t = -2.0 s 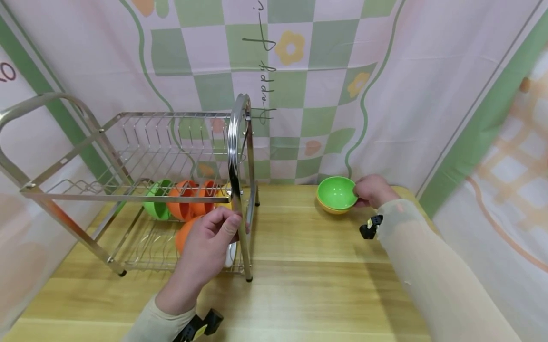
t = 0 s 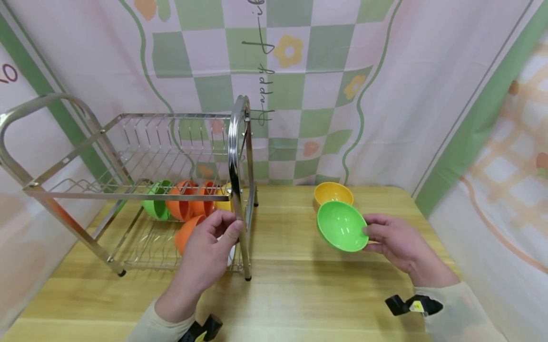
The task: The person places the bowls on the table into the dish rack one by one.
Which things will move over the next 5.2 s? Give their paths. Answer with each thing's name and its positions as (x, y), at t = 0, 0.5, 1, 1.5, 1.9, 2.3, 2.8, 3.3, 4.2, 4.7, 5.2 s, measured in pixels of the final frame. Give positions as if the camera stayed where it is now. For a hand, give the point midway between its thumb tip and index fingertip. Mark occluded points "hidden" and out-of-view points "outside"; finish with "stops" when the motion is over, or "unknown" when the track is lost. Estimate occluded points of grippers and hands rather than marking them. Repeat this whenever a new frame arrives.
green plastic bowl: (342, 226) (337, 239) (327, 255) (314, 273) (309, 276) (307, 278) (266, 303) (207, 287) (146, 243) (152, 237) (163, 238)
left hand: (254, 224) (255, 239) (287, 257) (294, 253) (296, 257) (295, 259) (261, 274) (209, 264) (151, 232) (161, 228) (173, 228)
right hand: (368, 225) (363, 236) (355, 246) (343, 258) (339, 262) (336, 263) (329, 246) (271, 223) (242, 227) stops

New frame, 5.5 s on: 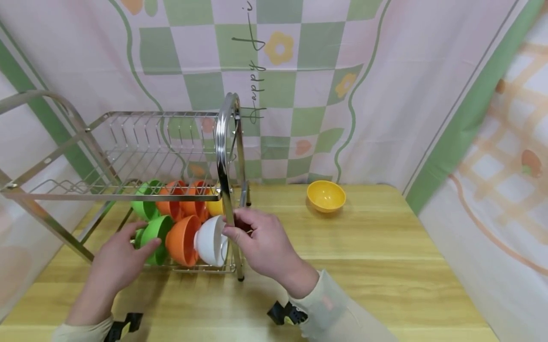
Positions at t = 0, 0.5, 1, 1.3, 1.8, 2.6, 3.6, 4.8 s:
left hand: (166, 229) (165, 229) (163, 228) (161, 227) (161, 222) (216, 219) (241, 218) (244, 218)
right hand: (233, 227) (234, 228) (234, 228) (234, 228) (235, 231) (311, 194) (377, 192) (357, 194)

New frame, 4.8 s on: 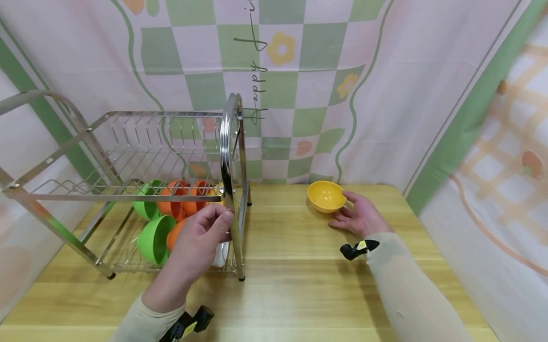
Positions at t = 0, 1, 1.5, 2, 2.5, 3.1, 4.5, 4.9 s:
yellow plastic bowl: (327, 197) (326, 198) (331, 199) (336, 200) (337, 207) (331, 228) (304, 263) (300, 267)
left hand: (246, 218) (246, 219) (247, 219) (247, 223) (240, 229) (280, 252) stops
right hand: (358, 194) (352, 202) (358, 201) (365, 199) (363, 202) (359, 216) (333, 243) (329, 247)

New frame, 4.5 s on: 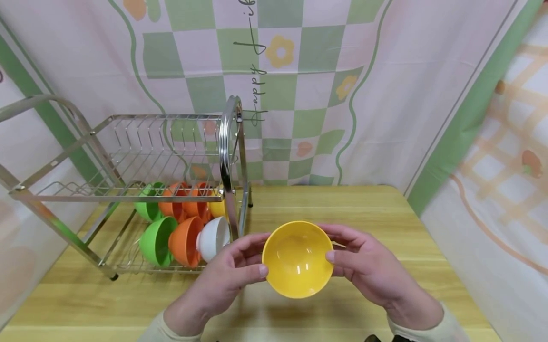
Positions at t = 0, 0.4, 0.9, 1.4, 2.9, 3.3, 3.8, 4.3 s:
yellow plastic bowl: (298, 259) (295, 264) (263, 287) (196, 275) (123, 233) (130, 235) (133, 238) hidden
left hand: (284, 252) (282, 254) (256, 274) (194, 261) (128, 234) (137, 232) (137, 234) unknown
right hand: (331, 242) (328, 247) (313, 238) (271, 223) (241, 227) stops

